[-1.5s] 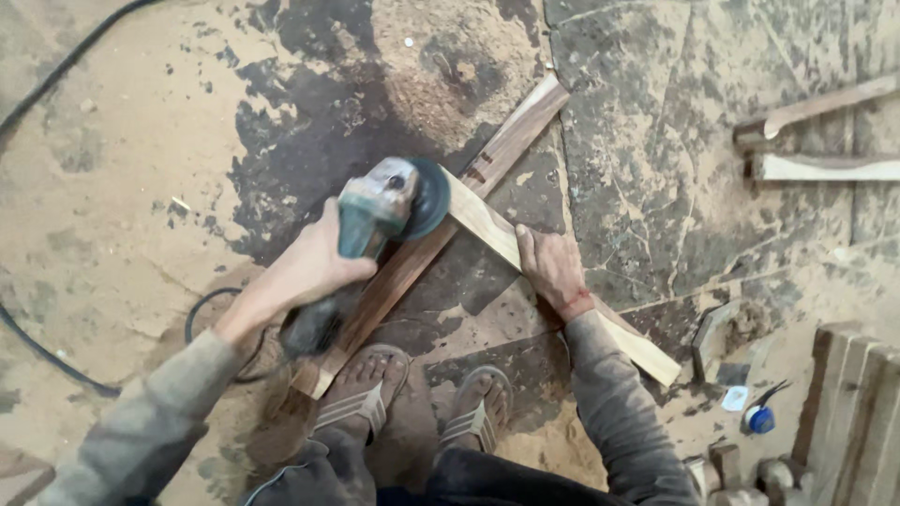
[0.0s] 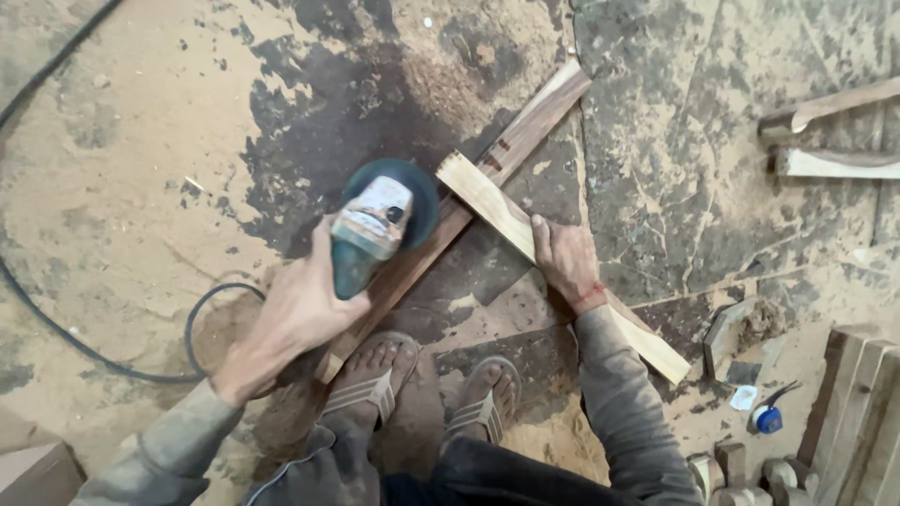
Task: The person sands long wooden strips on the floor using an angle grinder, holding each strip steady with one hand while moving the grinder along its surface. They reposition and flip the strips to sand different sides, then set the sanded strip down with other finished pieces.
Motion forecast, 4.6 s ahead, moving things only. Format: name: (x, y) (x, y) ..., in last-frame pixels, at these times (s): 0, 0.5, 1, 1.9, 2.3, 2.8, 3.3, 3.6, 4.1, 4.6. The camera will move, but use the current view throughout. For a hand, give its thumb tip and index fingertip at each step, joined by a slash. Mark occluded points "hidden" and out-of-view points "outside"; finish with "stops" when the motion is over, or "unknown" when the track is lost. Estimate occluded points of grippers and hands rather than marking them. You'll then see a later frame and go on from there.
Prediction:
teal angle grinder: (361, 250) (383, 204) (455, 254) (355, 192) (393, 215) (385, 216) (366, 223) (437, 258) (377, 187) (385, 205)
left hand: (358, 296)/(317, 211) (391, 233)/(363, 178) (428, 300)/(426, 218) (379, 184)/(395, 197) (401, 247)/(389, 175) (394, 243)/(375, 206) (379, 239)/(382, 211) (421, 297)/(396, 243) (388, 198)/(394, 176) (391, 230)/(369, 184)
right hand: (529, 210)/(530, 227) (533, 207)/(533, 222) (599, 194)/(567, 206) (550, 188)/(548, 221) (556, 188)/(553, 224) (556, 187)/(550, 221) (553, 185)/(551, 221) (558, 186)/(548, 220) (558, 185)/(550, 221) (572, 187)/(555, 219)

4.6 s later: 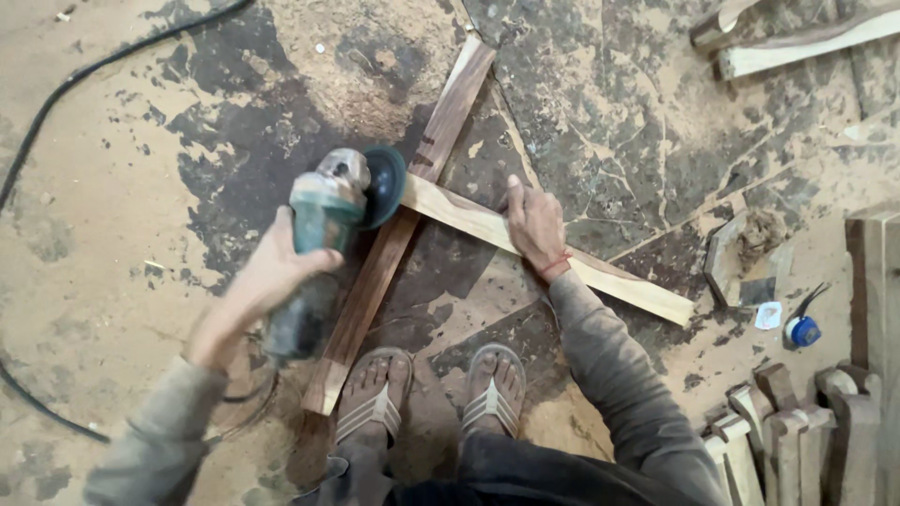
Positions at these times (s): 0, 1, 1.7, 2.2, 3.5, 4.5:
teal angle grinder: (323, 232) (294, 295) (251, 291) (221, 289) (345, 275) (345, 275)
pale shaped wooden strip: (537, 245) (534, 248) (520, 240) (515, 278) (490, 290) (534, 276)
left hand: (341, 253)/(314, 215) (307, 286)/(253, 253) (265, 302)/(197, 268) (265, 307)/(205, 297) (369, 237)/(362, 220) (402, 363)/(394, 344)
right hand: (503, 159)/(503, 194) (519, 187)/(586, 133) (535, 254)/(565, 228) (530, 300)/(525, 271) (554, 329)/(583, 303) (553, 276)/(538, 266)

